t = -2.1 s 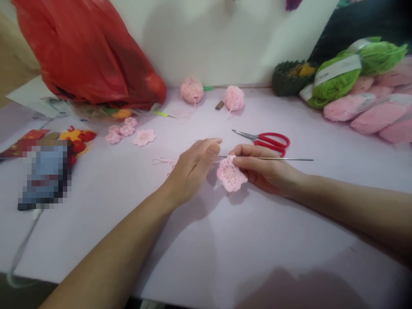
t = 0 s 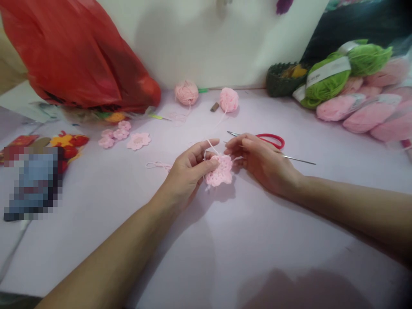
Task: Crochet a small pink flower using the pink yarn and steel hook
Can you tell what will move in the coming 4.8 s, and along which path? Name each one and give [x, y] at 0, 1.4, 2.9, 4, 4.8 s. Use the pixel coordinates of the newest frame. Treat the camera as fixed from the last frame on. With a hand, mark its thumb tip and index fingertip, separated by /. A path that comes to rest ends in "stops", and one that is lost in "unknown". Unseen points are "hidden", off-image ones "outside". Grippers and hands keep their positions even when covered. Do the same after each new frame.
steel crochet hook: [272, 154] [279, 161] [266, 161] [268, 162] [270, 162]
pink yarn strand: [210, 145] [212, 148] [207, 144] [209, 143] [199, 142]
left hand: [222, 161]/[219, 142] [223, 163]/[221, 145] [226, 162]/[211, 136] [222, 163]/[216, 142] [219, 162]/[200, 131]
right hand: [242, 141]/[232, 149] [243, 151]/[235, 166] [232, 154]/[230, 166] [235, 152]/[224, 164] [236, 155]/[226, 169]

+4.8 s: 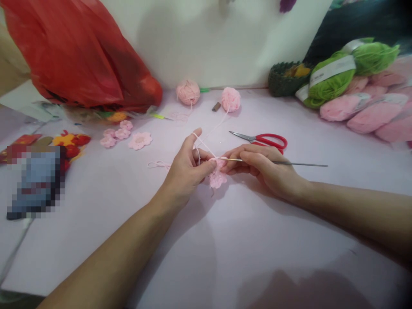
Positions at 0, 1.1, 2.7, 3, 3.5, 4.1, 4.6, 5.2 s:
pink crochet flower in progress: [218, 173] [218, 170] [218, 178] [218, 178] [216, 182] [219, 178] [217, 182] [219, 172]
steel crochet hook: [273, 162] [273, 162] [269, 164] [271, 164] [270, 167] [270, 166] [268, 169] [271, 163]
pink yarn strand: [201, 142] [187, 148] [201, 177] [198, 166] [197, 164] [196, 163] [203, 166] [204, 148]
left hand: [221, 162]/[201, 131] [192, 140]/[193, 132] [208, 140]/[229, 157] [191, 126]/[213, 144] unknown
right hand: [239, 155]/[228, 169] [237, 150]/[230, 165] [236, 155]/[231, 171] [236, 154]/[229, 170] [234, 158]/[228, 173] [235, 156]/[229, 172] [231, 160]/[226, 176] [234, 154]/[230, 168]

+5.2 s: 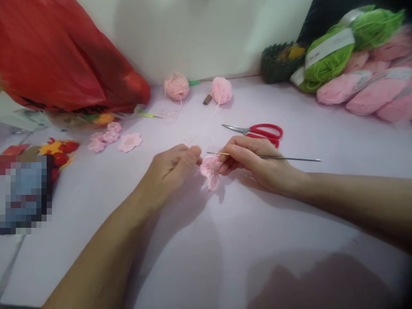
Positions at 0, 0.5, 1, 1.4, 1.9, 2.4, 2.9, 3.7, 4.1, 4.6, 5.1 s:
pink crochet flower in progress: [210, 170] [210, 175] stops
steel crochet hook: [264, 156] [261, 159] stops
pink yarn strand: [192, 146] [205, 147] [204, 147] [205, 147] [204, 147] [206, 149] [206, 148] stops
left hand: [199, 148]/[203, 169] [216, 166]/[217, 144] [213, 169]/[216, 142] [215, 163]/[217, 144] [213, 166]/[217, 144] [216, 167]/[217, 145] [212, 171]/[217, 145] [213, 169]/[217, 145] [212, 171]/[217, 144] [212, 169]/[216, 144] [212, 165]/[215, 145]

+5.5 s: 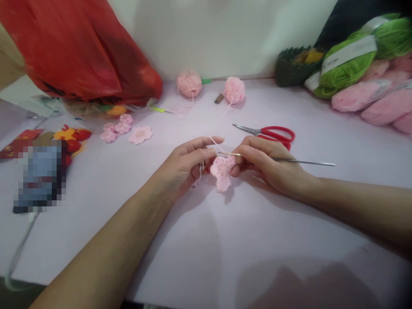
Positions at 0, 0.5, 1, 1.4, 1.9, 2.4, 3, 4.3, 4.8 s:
left hand: [220, 151]/[224, 141] [221, 162]/[226, 139] [224, 165]/[226, 137] [222, 167]/[224, 134] [219, 165]/[223, 137] [215, 162]/[223, 138] [223, 164]/[225, 139] [222, 167]/[226, 139] [222, 164]/[226, 139]

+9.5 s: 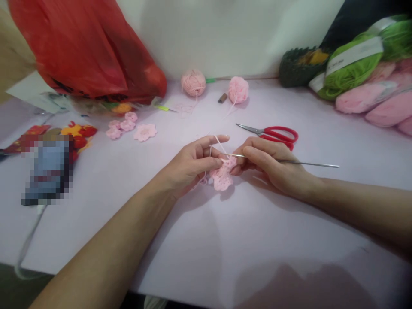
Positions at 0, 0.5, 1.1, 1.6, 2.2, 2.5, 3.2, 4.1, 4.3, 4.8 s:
pink crochet flower in progress: [223, 173] [219, 172] [222, 170] [235, 169] [229, 170] [234, 167] [236, 167] [227, 169] [229, 172] [222, 174]
steel crochet hook: [280, 160] [278, 161] [277, 173] [268, 179] [281, 174] [282, 178] [274, 176] [281, 174] [282, 173] [277, 170]
pink yarn strand: [218, 141] [215, 140] [216, 139] [219, 140] [215, 138] [213, 132] [213, 136] [217, 137] [219, 137] [213, 138]
left hand: [227, 163]/[229, 140] [223, 159]/[226, 139] [229, 156]/[225, 137] [239, 151]/[226, 133] [231, 157]/[225, 130] [237, 153]/[219, 124] [237, 153]/[220, 128] [236, 154]/[229, 131] [242, 154]/[233, 131] [237, 154]/[223, 128]
right hand: [242, 149]/[236, 166] [240, 152]/[234, 169] [243, 158]/[237, 166] [239, 157]/[239, 157] [246, 164]/[248, 166] [248, 160]/[252, 173] [243, 160]/[246, 166] [249, 164]/[250, 169] [248, 162]/[251, 168] [245, 158]/[246, 171]

